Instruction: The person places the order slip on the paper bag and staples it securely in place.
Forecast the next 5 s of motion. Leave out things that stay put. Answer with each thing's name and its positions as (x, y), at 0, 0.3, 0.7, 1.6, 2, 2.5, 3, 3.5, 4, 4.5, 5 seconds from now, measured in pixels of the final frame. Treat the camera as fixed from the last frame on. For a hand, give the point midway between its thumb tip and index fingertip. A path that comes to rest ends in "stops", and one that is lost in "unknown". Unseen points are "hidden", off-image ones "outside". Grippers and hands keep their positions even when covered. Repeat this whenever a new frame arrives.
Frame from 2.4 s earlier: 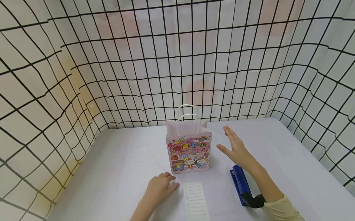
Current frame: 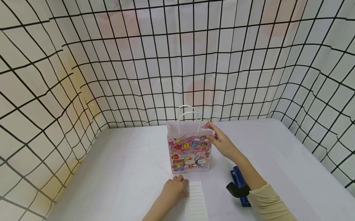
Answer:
white lined order slip: (195, 201) (195, 201) (195, 201) (189, 187) (188, 172) (188, 157) (189, 154) (190, 150) (191, 150) (189, 148) (189, 148)
left hand: (189, 188) (189, 188) (189, 187) (189, 171) (186, 160) (185, 151) (185, 147) (185, 143) (185, 140) (180, 136) (177, 131)
right hand: (210, 128) (209, 128) (207, 130) (206, 133) (206, 133) (206, 132) (205, 132) (204, 133) (200, 134) stops

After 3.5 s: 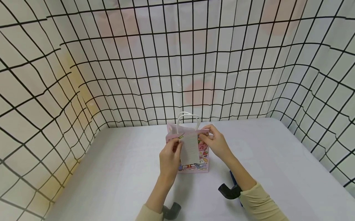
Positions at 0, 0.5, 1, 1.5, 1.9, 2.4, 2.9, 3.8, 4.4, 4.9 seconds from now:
left hand: (184, 142) (184, 139) (180, 136) (176, 131) (176, 130) (182, 135) (184, 137) stops
right hand: (203, 133) (200, 134) (200, 134) (200, 134) (200, 134) (200, 134) (200, 134) (200, 136) (205, 134) (214, 141)

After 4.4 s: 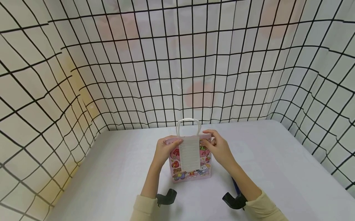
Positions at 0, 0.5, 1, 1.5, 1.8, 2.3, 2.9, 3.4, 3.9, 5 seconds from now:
blue stapler: (237, 187) (237, 187) (237, 187) (237, 187) (237, 187) (237, 187) (244, 187) (244, 188) (244, 180) (236, 171)
right hand: (205, 137) (214, 143) (226, 153) (237, 165) (244, 173) (245, 183) (247, 195) (246, 194) (246, 181) (245, 165)

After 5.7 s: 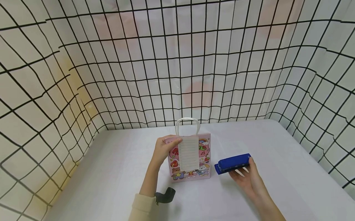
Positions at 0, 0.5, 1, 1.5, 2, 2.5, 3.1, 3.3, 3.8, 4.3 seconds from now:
blue stapler: (234, 164) (230, 159) (228, 147) (226, 137) (226, 127) (223, 118) (214, 112) (208, 112) (199, 113) (197, 119)
right hand: (247, 157) (238, 152) (235, 143) (230, 133) (224, 125) (219, 118) (210, 114) (206, 114) (200, 116) (197, 121)

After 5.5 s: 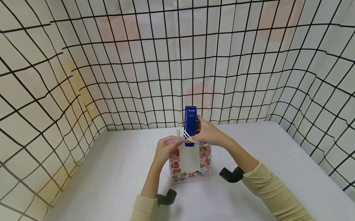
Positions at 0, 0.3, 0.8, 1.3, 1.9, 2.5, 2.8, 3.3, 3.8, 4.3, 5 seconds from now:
left hand: (185, 140) (185, 141) (185, 141) (185, 141) (185, 141) (191, 141) (194, 140) (194, 140) (192, 140) (192, 138) (191, 136)

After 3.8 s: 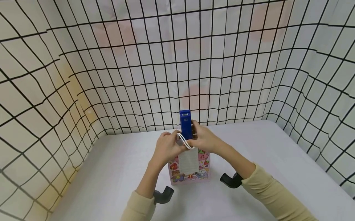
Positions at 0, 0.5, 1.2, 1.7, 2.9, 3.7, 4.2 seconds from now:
blue stapler: (186, 128) (186, 128) (186, 128) (185, 128) (195, 123) (212, 119) hidden
right hand: (188, 131) (189, 131) (190, 130) (189, 130) (196, 127) (210, 118) unknown

